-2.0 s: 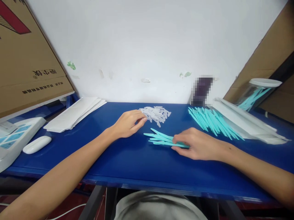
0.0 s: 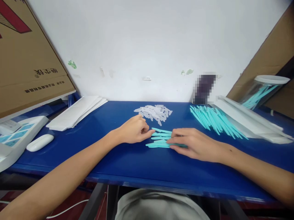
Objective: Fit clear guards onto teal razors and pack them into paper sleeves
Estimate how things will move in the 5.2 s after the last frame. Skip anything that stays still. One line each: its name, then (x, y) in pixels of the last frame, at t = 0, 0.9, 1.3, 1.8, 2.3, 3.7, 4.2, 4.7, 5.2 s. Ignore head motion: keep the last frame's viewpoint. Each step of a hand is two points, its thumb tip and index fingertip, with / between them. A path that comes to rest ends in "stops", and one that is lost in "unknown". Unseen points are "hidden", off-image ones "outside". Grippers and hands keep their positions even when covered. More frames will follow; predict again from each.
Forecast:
teal razor: (165, 147) (166, 150) (165, 150) (164, 151) (169, 153) stops
teal razor: (163, 145) (164, 147) (162, 146) (161, 146) (168, 149) stops
left hand: (154, 133)/(139, 136) (154, 130)/(140, 134) (152, 130)/(146, 132) (152, 129)/(150, 131) (151, 131)/(150, 132) (151, 132)/(144, 133) (152, 132)/(148, 133) (152, 133)/(153, 127) (153, 134)/(159, 130)
right hand: (172, 147)/(168, 147) (175, 149)/(172, 152) (172, 150)/(168, 150) (170, 152)/(164, 149) (174, 141)/(170, 142) (175, 136)/(170, 133) (175, 135)/(172, 133) (175, 135)/(171, 134) (174, 138)/(171, 140)

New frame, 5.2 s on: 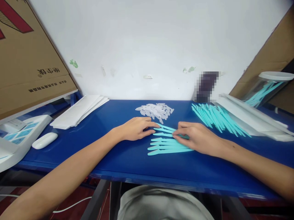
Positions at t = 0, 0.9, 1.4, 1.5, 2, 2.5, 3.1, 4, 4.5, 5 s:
teal razor: (167, 130) (173, 134) stops
teal razor: (167, 128) (171, 128) (168, 126) (169, 126) (171, 129) (173, 132) stops
teal razor: hidden hidden hidden hidden hidden (170, 124) (173, 129) stops
left hand: (155, 132)/(160, 128) (153, 125)/(155, 126) (151, 126)/(150, 128) (152, 126)/(150, 127) (155, 126)/(156, 125) (158, 125)/(162, 126) (154, 125)/(163, 124) (167, 149)/(171, 123) (165, 141)/(167, 120) (163, 132)/(165, 118)
right hand: (176, 136)/(173, 138) (200, 115)/(206, 117) unknown

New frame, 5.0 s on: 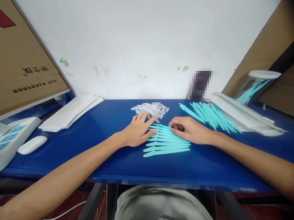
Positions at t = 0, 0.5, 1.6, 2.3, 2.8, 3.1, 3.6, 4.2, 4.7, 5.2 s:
teal razor: hidden hidden hidden (168, 124) (169, 124) (169, 121) (167, 121) (160, 121) (167, 122) (167, 121)
clear razor guard: hidden hidden hidden hidden (148, 121) (149, 121) (151, 121) (153, 121) (157, 122) (157, 121)
clear razor guard: hidden hidden hidden hidden hidden hidden hidden hidden (137, 116) (146, 124)
left hand: (158, 131)/(160, 117) (158, 131)/(159, 117) (156, 124)/(161, 119) (144, 121)/(146, 122) (146, 121)/(149, 122) (147, 121)/(147, 122) (147, 120)/(149, 122) (150, 120)/(152, 122) (133, 116)/(139, 118) (143, 124)/(144, 125)
right hand: (171, 130)/(171, 131) (171, 129)/(170, 131) (191, 112)/(197, 116) (174, 124)/(172, 123) (176, 125)/(174, 127) (175, 121)/(176, 124) (176, 121)/(176, 125) (168, 121)/(168, 124) (174, 125)/(174, 126) (177, 127)/(177, 129)

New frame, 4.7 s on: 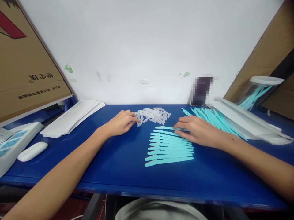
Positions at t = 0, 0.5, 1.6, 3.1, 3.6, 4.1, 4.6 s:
clear razor guard: (138, 121) (148, 130) (149, 129) (158, 127) stops
clear razor guard: hidden hidden hidden (138, 123) (146, 128) (145, 128) (149, 133)
left hand: (135, 121)/(140, 124) (145, 130)/(146, 131) (147, 129)/(146, 130) (136, 123)/(140, 124) (145, 129)/(145, 130) (145, 129)/(145, 130) (149, 133)/(149, 133)
right hand: (177, 131)/(176, 132) (180, 133)/(180, 135) (176, 129)/(172, 131) (177, 134)/(180, 137) (176, 134)/(177, 136) (178, 136)/(176, 138) (179, 134)/(181, 139)

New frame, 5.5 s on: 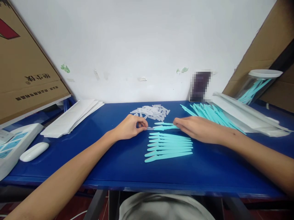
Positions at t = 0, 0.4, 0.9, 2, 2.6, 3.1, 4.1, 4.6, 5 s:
teal razor: (170, 136) (170, 136) (170, 136) (170, 136) (170, 133) (170, 128) (171, 128) (170, 128) (168, 129)
teal razor: (169, 128) (169, 127) (163, 128) (168, 127) stops
clear razor guard: (150, 128) (149, 128) (153, 129) (157, 127) stops
clear razor guard: hidden hidden hidden (147, 123) (144, 124) (146, 126) (152, 130) stops
left hand: (146, 129)/(147, 130) (146, 128)/(145, 129) (151, 130)/(150, 130) (142, 122)/(144, 122) (142, 124)/(147, 123) (145, 126)/(147, 126) (150, 129)/(150, 131) (152, 130)/(151, 132) (147, 122)/(147, 124)
right hand: (176, 128)/(183, 131) (176, 126)/(184, 130) (171, 130)/(174, 134) (173, 129)/(180, 132) (179, 133)/(180, 138) (178, 128)/(181, 132) (179, 127)/(181, 131) (177, 129)/(180, 133) (174, 129)/(177, 132)

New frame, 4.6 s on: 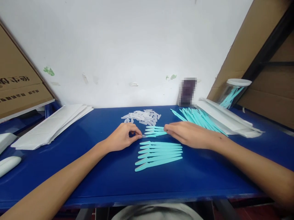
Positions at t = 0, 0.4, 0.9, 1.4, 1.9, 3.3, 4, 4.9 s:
teal razor: (161, 144) (161, 144) (161, 144) (160, 140) (164, 138) (159, 140) (158, 137) (158, 137)
clear razor guard: hidden hidden hidden (132, 128) (143, 141) (146, 142) (146, 139) (146, 139)
clear razor guard: hidden hidden hidden hidden hidden hidden (125, 127) (144, 143)
left hand: (143, 136)/(143, 138) (138, 128)/(139, 130) (127, 125)/(130, 121) (131, 130)/(134, 132) (140, 143)/(139, 143) (132, 127)/(136, 125) (122, 128)/(128, 130) (141, 145)/(140, 146)
right hand: (167, 134)/(171, 138) (165, 135)/(168, 137) (166, 143)/(167, 147) (168, 140)/(168, 144) (173, 137)/(178, 143) (166, 140)/(165, 141) (169, 142)/(169, 146) (168, 141)/(171, 146)

